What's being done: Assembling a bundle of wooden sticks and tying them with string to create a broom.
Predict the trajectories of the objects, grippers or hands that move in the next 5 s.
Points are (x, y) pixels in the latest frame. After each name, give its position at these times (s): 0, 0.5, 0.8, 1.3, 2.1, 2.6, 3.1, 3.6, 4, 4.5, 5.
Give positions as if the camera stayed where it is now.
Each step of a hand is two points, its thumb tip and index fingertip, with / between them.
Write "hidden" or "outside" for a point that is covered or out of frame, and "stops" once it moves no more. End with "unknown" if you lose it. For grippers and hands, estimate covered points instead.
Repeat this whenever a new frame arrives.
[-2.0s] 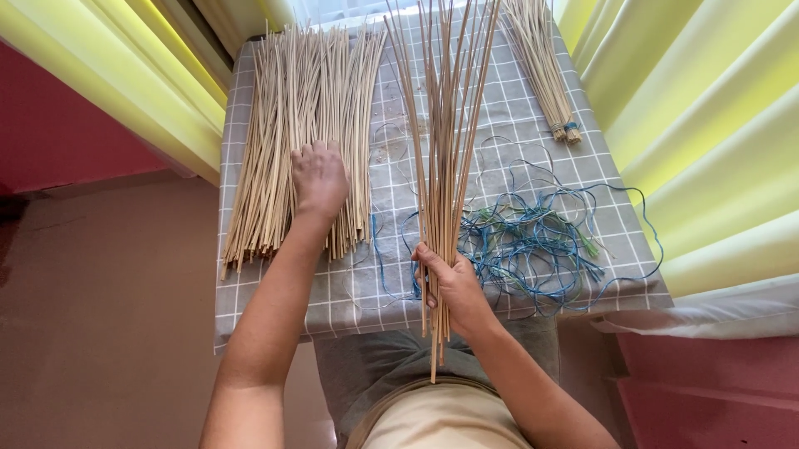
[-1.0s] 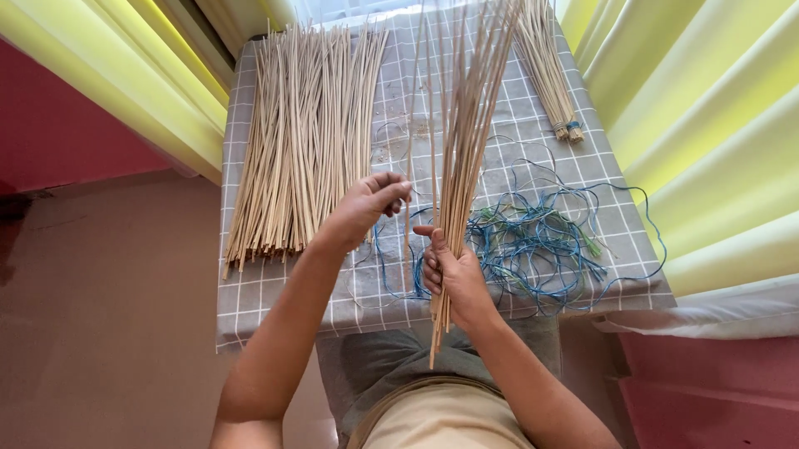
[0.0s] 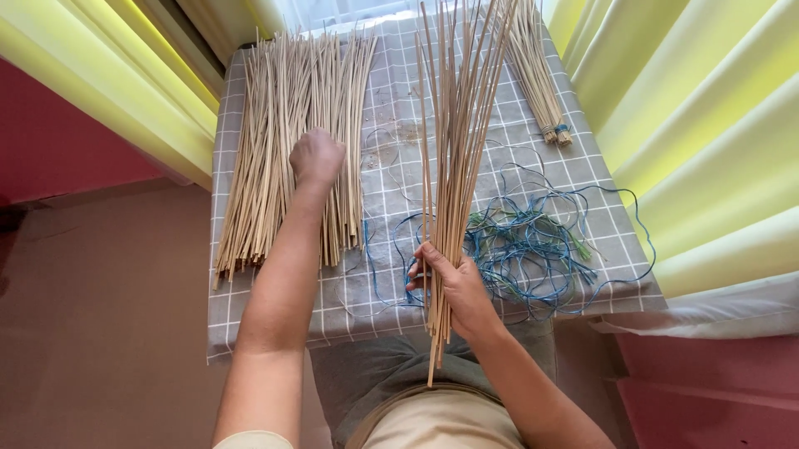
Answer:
bundle of wooden sticks: (452, 190) (466, 163) (449, 134) (449, 64) (449, 55) (438, 56) (445, 55) (459, 55) (446, 56) stops
single wooden stick: hidden (365, 125) (423, 135) hidden hidden hidden hidden hidden hidden hidden hidden
left hand: (335, 152)/(330, 157) (359, 118)/(363, 120) (423, 148)/(425, 145) (476, 8)/(478, 15) (487, 53)/(471, 59) (482, 70)/(463, 81) (485, 65)/(460, 88) (481, 77)/(473, 80) (485, 77)/(464, 90) (488, 78)/(475, 89) (490, 66)/(462, 100)
right hand: (425, 244)/(417, 255) (439, 214)/(418, 222) (424, 199)/(414, 208) (415, 107)/(416, 114) (414, 143)/(420, 144) (436, 155)/(434, 150) (429, 166)/(441, 162) (432, 161)/(441, 164) (427, 165)/(442, 157) (434, 156)/(441, 156) (436, 163)/(445, 164)

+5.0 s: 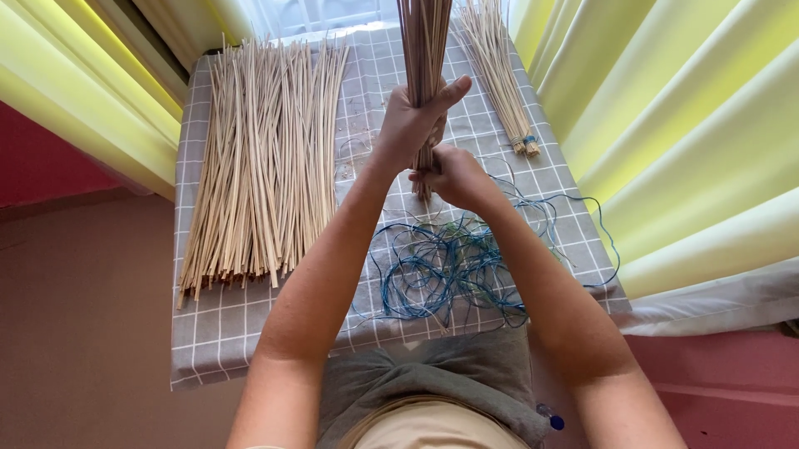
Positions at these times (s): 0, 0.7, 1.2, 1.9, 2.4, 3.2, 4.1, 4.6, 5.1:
bundle of wooden sticks: (424, 69) (439, 64) (419, 78) (404, 80) (422, 79) (171, 197) (169, 345) (202, 385) (254, 389)
left hand: (465, 84)/(438, 116) (482, 80)/(475, 74) (453, 90)/(426, 120) (435, 85)/(426, 124) (447, 104)/(428, 136) (307, 213)/(325, 259) (393, 353)/(398, 340) (376, 359)/(378, 363) (377, 349)/(374, 354)
right hand: (412, 176)/(421, 177) (406, 151)/(419, 165) (395, 162)/(410, 169) (401, 178)/(401, 173) (405, 181)/(410, 186) (380, 286)/(392, 288) (379, 399)/(395, 405) (396, 384)/(419, 386) (422, 295)/(392, 285)

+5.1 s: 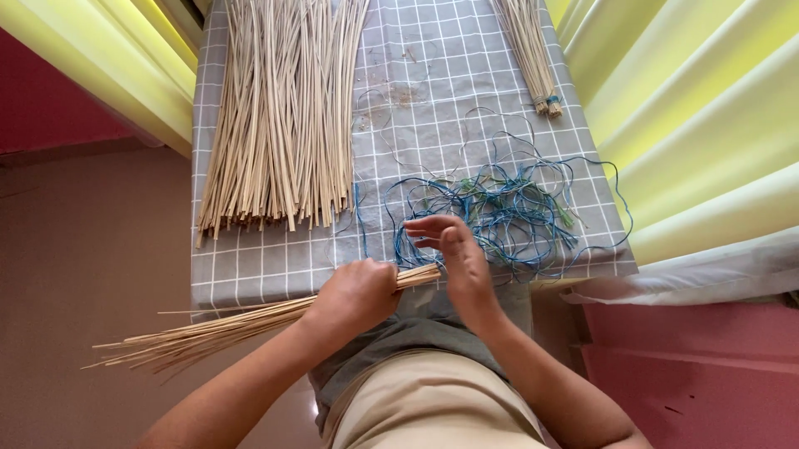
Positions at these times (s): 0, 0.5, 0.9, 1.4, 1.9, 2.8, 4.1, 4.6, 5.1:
bundle of wooden sticks: (275, 317) (284, 349) (292, 374) (302, 395) (302, 394) (301, 396) (181, 284) (249, 223) (262, 210)
thin dark string: (387, 137) (387, 137) (387, 137) (387, 137) (387, 137) (388, 146) (476, 49) (416, 61) (404, 80)
left hand: (392, 289)/(388, 294) (399, 320)/(386, 321) (393, 341)/(380, 350) (391, 357)/(379, 363) (414, 361)/(391, 369) (404, 364)/(390, 372) (296, 211)/(292, 147) (366, 165)/(361, 169) (373, 147)/(367, 88)
right hand: (443, 230)/(412, 224) (421, 264)/(401, 267) (474, 169)/(473, 173) (626, 180)/(609, 194) (570, 212)/(567, 221) (387, 151)/(403, 147) (440, 22)/(429, 36) (415, 68)/(424, 60) (418, 76)/(417, 78)

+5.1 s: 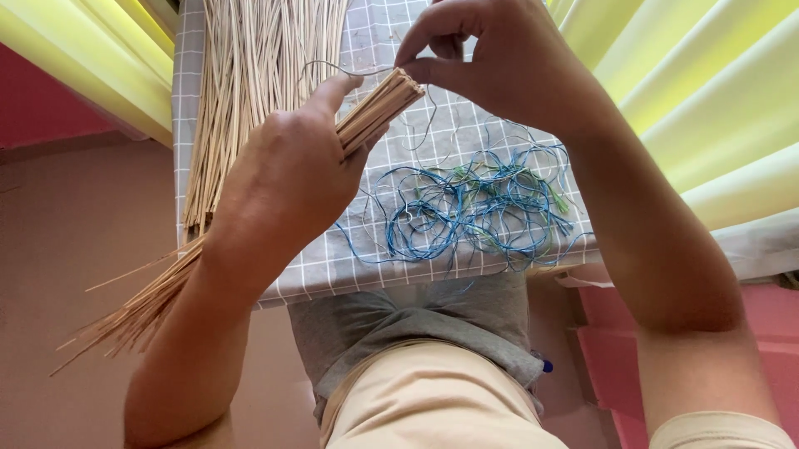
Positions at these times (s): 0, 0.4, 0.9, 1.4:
bundle of wooden sticks: (243, 212) (235, 254) (220, 286) (263, 250)
thin dark string: (390, 69) (361, 125) (373, 128) (396, 121)
left hand: (359, 141)/(351, 77) (365, 183)/(350, 199) (344, 209)/(344, 215) (384, 176)/(389, 148)
right hand: (405, 63)/(403, 66) (364, 128)/(353, 123) (440, 191)/(435, 177) (426, 130)/(418, 125)

